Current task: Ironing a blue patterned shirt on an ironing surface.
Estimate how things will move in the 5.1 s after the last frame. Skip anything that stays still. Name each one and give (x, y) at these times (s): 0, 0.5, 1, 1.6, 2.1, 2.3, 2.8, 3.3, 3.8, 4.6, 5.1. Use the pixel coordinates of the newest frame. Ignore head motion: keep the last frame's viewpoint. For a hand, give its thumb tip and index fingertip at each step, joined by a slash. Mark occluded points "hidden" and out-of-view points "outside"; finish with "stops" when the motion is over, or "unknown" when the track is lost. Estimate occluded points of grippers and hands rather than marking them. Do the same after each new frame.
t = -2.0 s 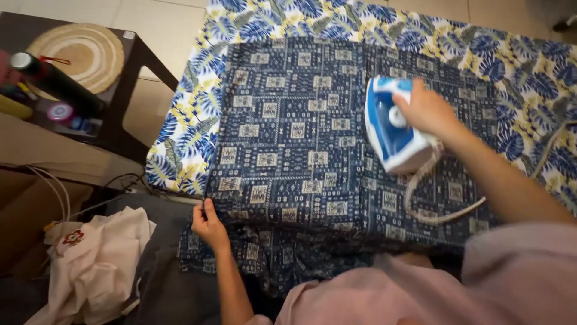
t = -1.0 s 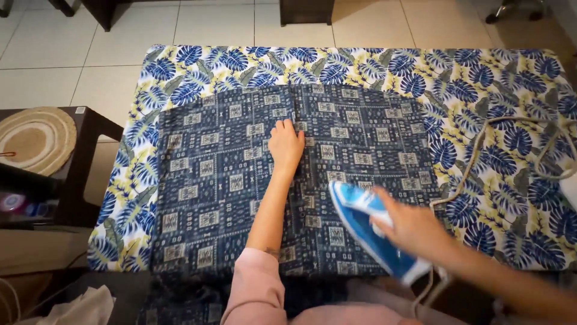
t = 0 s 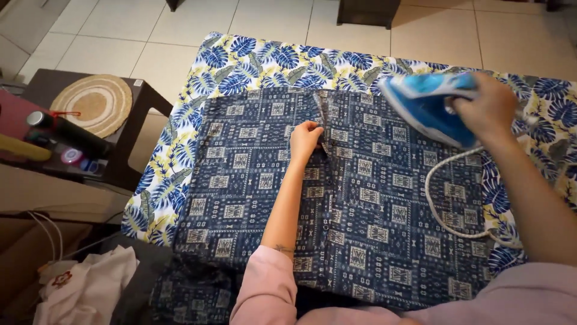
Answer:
blue and white steam iron: (437, 107) (440, 98) (415, 106) stops
blue patterned shirt: (325, 203) (322, 204) (324, 202) (325, 202) (327, 202) (326, 201) (326, 203) (324, 201) (324, 211) (326, 207) (316, 214)
left hand: (321, 128)/(317, 126) (331, 137)/(319, 134) (320, 136)/(318, 138) (319, 137)/(318, 141) (322, 142)/(319, 143) (323, 143)/(319, 143) (320, 143)/(318, 145) (315, 140)/(313, 143) (294, 162)/(277, 145) (321, 271)/(309, 260) (313, 287)/(305, 289)
right hand: (449, 100)/(462, 82) (451, 110)/(469, 98) (380, 159)/(378, 151) (327, 143)/(329, 141) (326, 139)/(328, 141) (326, 138)/(327, 140) (324, 140)/(327, 140) (325, 141)/(328, 142) (327, 157)/(331, 139) (410, 245)/(416, 244) (324, 295)/(324, 288)

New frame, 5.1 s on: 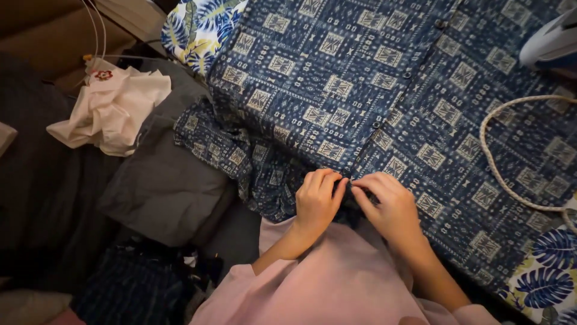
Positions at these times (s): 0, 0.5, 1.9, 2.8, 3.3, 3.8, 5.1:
blue and white steam iron: (552, 43) (552, 43) (552, 43) (552, 43) (552, 43) (552, 43) (561, 21)
blue patterned shirt: (383, 113) (383, 117) (384, 120) (385, 118) (385, 117) (387, 120) (402, 101)
left hand: (345, 180)/(337, 177) (345, 182)/(343, 178) (345, 170)/(342, 171) (348, 167)/(345, 169) (327, 164)/(324, 166) (332, 139)/(329, 139) (508, 185)/(527, 180)
right hand: (355, 189)/(358, 184) (352, 181)/(354, 175) (353, 177)/(357, 175) (357, 175)/(359, 175) (366, 185)/(373, 184) (351, 193)/(362, 160) outside

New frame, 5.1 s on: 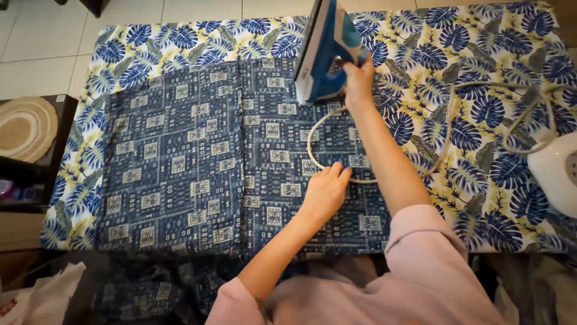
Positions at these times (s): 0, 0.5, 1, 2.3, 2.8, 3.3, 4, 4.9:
blue and white steam iron: (328, 52) (434, 101) hidden hidden hidden hidden hidden hidden
blue patterned shirt: (245, 172) (245, 172) (245, 172) hidden hidden (283, 119) (280, 126) (253, 106)
left hand: (341, 184)/(347, 173) (425, 257)/(425, 255) (231, 134)/(227, 125) unknown
right hand: (344, 62)/(354, 44) (452, 81)/(449, 71) unknown

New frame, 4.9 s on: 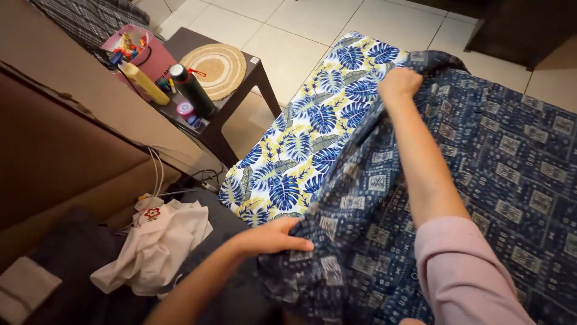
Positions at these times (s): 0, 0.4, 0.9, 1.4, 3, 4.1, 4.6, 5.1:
blue patterned shirt: (442, 199) (439, 199) (433, 228) (433, 228) (433, 228) (428, 246) (425, 241) (424, 241)
left hand: (310, 248)/(316, 238) (259, 191)/(255, 179) (349, 214)/(341, 189) (347, 258)/(326, 233) (438, 286)/(426, 280) outside (421, 314)/(413, 312) (419, 306)/(413, 306)
right hand: (389, 77)/(395, 78) (398, 55)/(402, 57) (491, 220)/(506, 200) outside outside outside outside (426, 323)/(432, 324)

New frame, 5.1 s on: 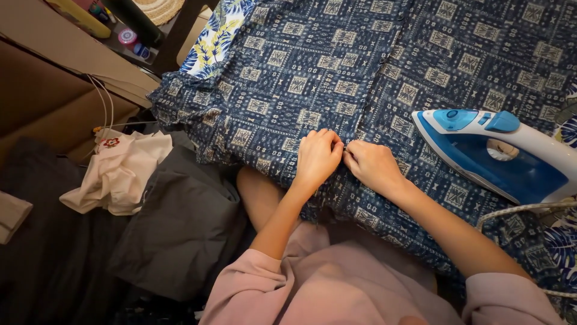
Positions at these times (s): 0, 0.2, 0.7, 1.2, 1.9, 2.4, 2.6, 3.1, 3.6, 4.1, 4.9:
blue and white steam iron: (499, 155) (499, 155) (499, 155) (476, 148) (430, 105) (455, 120) (456, 119) (457, 116) (448, 96) (427, 85) (416, 82)
blue patterned shirt: (362, 108) (362, 109) (361, 109) (357, 113) (368, 103) (368, 99) (368, 96) (370, 103) (371, 103) (377, 103) (375, 98)
left hand: (340, 143)/(336, 146) (341, 143)/(337, 145) (322, 133)/(318, 137) (296, 128)/(297, 130) (352, 111)/(342, 93) (332, 93)/(332, 95) (366, 87)/(360, 87) (373, 77)/(367, 80) (368, 81)/(362, 74) (372, 96)/(365, 89) (365, 113)/(354, 111)
right hand: (345, 154)/(352, 157) (346, 154)/(352, 155) (348, 153)/(353, 153) (474, 131)/(510, 104) (402, 88)/(439, 78) (430, 107)/(463, 94) (430, 106)/(464, 94) (427, 102)/(464, 92) (419, 78)/(456, 63) (396, 75)/(423, 51) (379, 78)/(414, 50)

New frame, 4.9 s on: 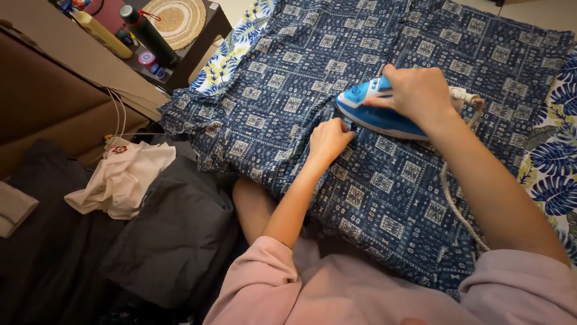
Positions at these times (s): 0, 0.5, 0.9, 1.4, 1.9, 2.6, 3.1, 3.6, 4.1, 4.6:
blue and white steam iron: (397, 108) (405, 110) (405, 110) (404, 111) (404, 113) (404, 115) (412, 120) (413, 121) (416, 144) (389, 155)
left hand: (353, 135)/(344, 133) (353, 134)/(344, 135) (358, 134)/(345, 136) (355, 133)/(341, 130) (353, 134)/(343, 137) (348, 131)/(343, 128) (346, 133)/(339, 131) (343, 146)/(337, 140) (339, 146)/(334, 145) (337, 147)/(332, 148)
right hand: (364, 103)/(395, 81) (374, 111)/(404, 88) (371, 111)/(402, 87) (370, 114)/(401, 91) (365, 101)/(385, 85) (362, 113)/(364, 91) (376, 122)/(378, 96) (373, 119)/(376, 93) (376, 130)/(383, 106) (352, 143)/(359, 119)

